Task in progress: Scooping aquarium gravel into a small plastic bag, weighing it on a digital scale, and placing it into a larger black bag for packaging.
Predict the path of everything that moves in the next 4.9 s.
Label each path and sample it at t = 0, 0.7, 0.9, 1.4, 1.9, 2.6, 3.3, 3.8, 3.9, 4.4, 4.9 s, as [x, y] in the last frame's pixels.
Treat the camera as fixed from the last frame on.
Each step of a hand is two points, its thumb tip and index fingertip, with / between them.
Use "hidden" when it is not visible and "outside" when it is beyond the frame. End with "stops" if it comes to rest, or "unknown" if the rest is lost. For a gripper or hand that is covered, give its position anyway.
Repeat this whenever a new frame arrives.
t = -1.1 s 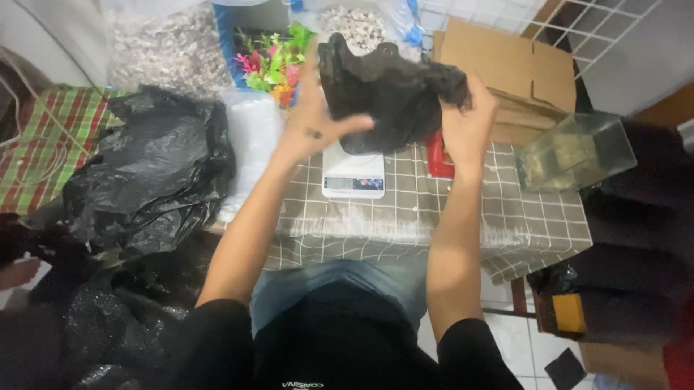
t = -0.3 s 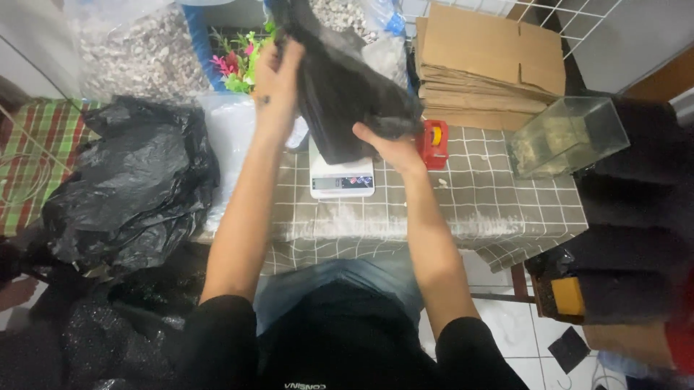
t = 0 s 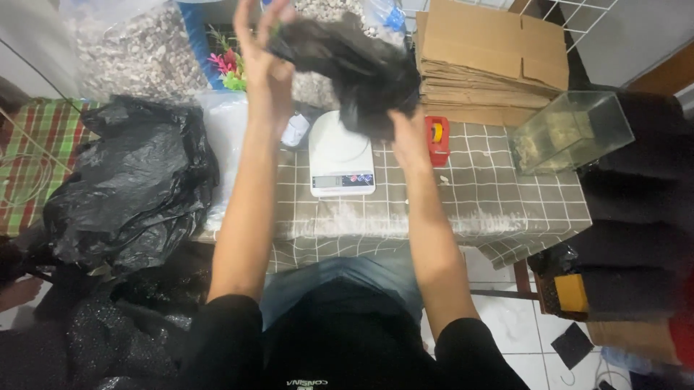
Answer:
filled black plastic bag: [352, 74] [391, 72] [366, 78] [346, 74] [372, 80] [357, 96] [335, 77] [356, 79] [347, 76] [321, 79] [354, 71]
left hand: [291, 74]/outside [376, 109]/[360, 70] [368, 106]/[350, 79] [293, 78]/[277, 70] [342, 97]/[342, 104] [324, 82]/[334, 82] [312, 78]/[298, 72] [336, 89]/[332, 113] [329, 88]/[335, 94] [338, 93]/[326, 100] [330, 92]/[332, 84]
right hand: [390, 109]/[400, 95] [393, 91]/[398, 85] [382, 95]/[409, 99] [411, 93]/[406, 93] [388, 98]/[397, 91] [376, 105]/[413, 61] [376, 98]/[397, 72] [392, 92]/[392, 80] [387, 94]/[402, 79] [346, 118]/[350, 100] [366, 108]/[383, 75]

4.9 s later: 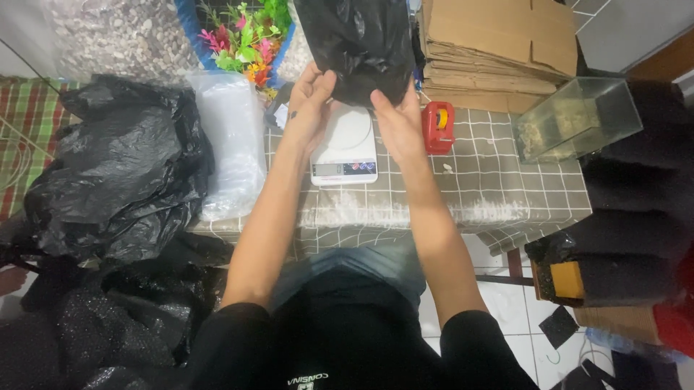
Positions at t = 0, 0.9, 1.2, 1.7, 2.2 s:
filled black plastic bag: [360, 52] [377, 46] [374, 52] [365, 61] [367, 66]
left hand: [334, 75]/[336, 67] [353, 80]/[349, 58] [358, 91]/[344, 64] [363, 95]/[352, 62] [366, 102]/[363, 90]
right hand: [372, 93]/[389, 57] [368, 98]/[404, 54] [375, 101]/[414, 55] [384, 91]/[376, 83] [386, 88]/[382, 70]

